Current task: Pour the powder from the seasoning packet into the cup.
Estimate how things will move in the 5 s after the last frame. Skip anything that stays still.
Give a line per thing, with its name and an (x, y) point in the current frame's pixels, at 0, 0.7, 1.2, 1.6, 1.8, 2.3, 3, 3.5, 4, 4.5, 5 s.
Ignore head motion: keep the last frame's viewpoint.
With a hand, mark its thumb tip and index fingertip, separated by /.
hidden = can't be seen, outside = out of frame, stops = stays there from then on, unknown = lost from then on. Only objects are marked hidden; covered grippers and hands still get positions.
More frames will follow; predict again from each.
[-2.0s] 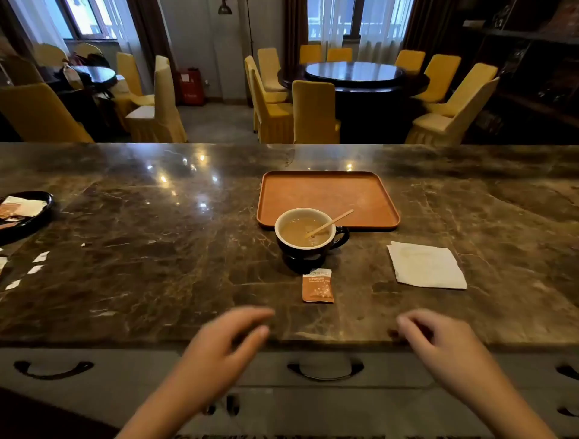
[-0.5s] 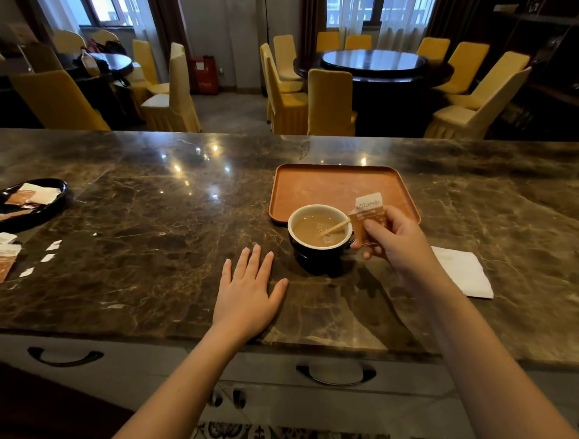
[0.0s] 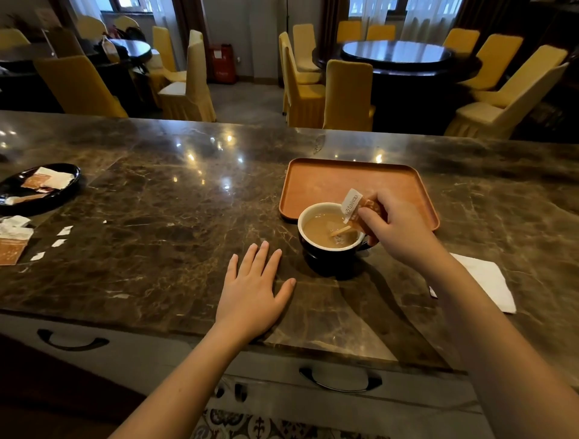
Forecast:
orange and white seasoning packet: (360, 210) (348, 208) (343, 207) (345, 209) (345, 209) (347, 204) (344, 205) (346, 206) (350, 199) (358, 187) (332, 204)
left hand: (291, 276)/(278, 243) (292, 277)/(278, 243) (291, 276)/(278, 243) (291, 276)/(278, 243) (291, 277)/(278, 243) (291, 275)/(279, 245) (334, 208)/(333, 204) (335, 211)/(334, 204) (335, 198)/(336, 187) (340, 194)/(340, 181) (326, 210)/(331, 200)
right hand: (358, 205)/(359, 206) (346, 204)/(344, 207) (343, 206)/(343, 206) (339, 215)/(342, 213) (337, 216)/(341, 213) (341, 209)/(342, 194) (339, 212)/(339, 196) (342, 213)/(344, 193) (343, 202)/(350, 191) (360, 197)/(360, 190) (329, 219)/(332, 213)

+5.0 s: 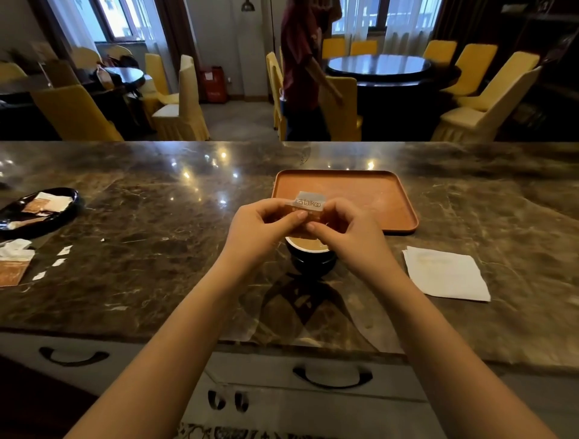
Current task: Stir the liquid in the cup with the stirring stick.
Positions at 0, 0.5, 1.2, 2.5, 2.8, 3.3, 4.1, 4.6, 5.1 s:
orange and white seasoning packet: (308, 208) (247, 261) (233, 273) stops
wooden stirring stick: (323, 229) (323, 229) (323, 229) (326, 232) (345, 224) (330, 234) (336, 229) (318, 231) (338, 226)
left hand: (303, 214)/(308, 205) (245, 258)/(247, 251) (300, 293)/(291, 262) (303, 300)/(290, 263) stops
right hand: (307, 222)/(310, 217) (343, 294)/(348, 270) (351, 271)/(350, 264) (337, 213)/(328, 223) (353, 196)/(347, 209) (338, 209)/(333, 222) (347, 205)/(341, 217) (335, 210)/(327, 219) (358, 199)/(351, 206)

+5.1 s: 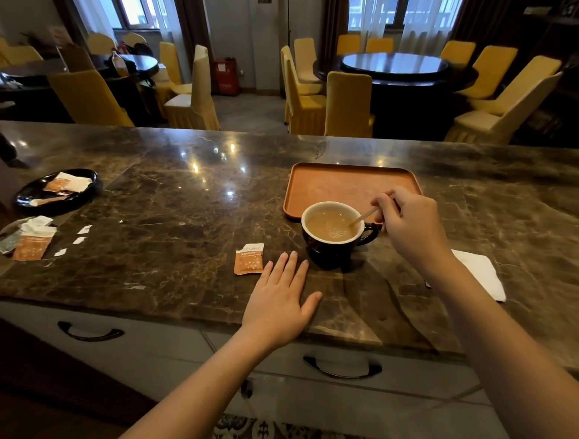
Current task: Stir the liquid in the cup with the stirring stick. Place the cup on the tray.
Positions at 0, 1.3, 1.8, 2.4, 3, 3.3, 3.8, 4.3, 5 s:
wooden stirring stick: (366, 215) (381, 214) (479, 237) (457, 284) (457, 290) stops
black cup with white rim: (332, 234) (332, 234) (332, 234) (332, 234) (332, 234) (332, 234) (332, 234) (332, 235) (357, 197)
right hand: (379, 192)/(371, 199) (395, 202)/(388, 197) (507, 234)/(488, 225) (450, 328)/(456, 302) (451, 322)/(449, 309) (440, 275)/(441, 262) (366, 230)/(361, 227) (364, 229)/(355, 228) (388, 201)/(378, 197)

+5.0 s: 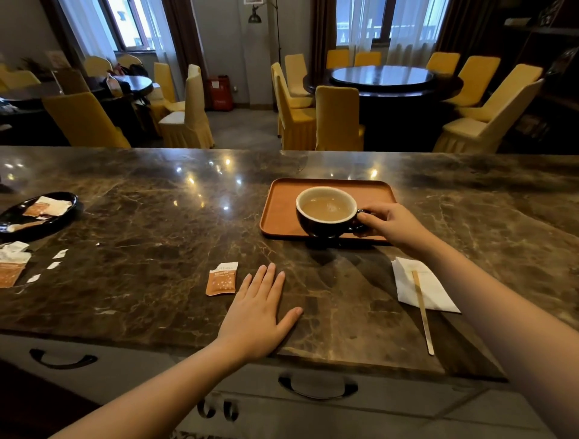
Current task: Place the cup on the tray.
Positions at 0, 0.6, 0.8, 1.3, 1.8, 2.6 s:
black cup with white rim: (326, 214) (330, 194) stops
right hand: (358, 216)/(349, 212) (356, 197)/(349, 193) (358, 196)/(351, 194) (357, 195)/(350, 194) (356, 195)/(348, 194) (378, 217)/(382, 205)

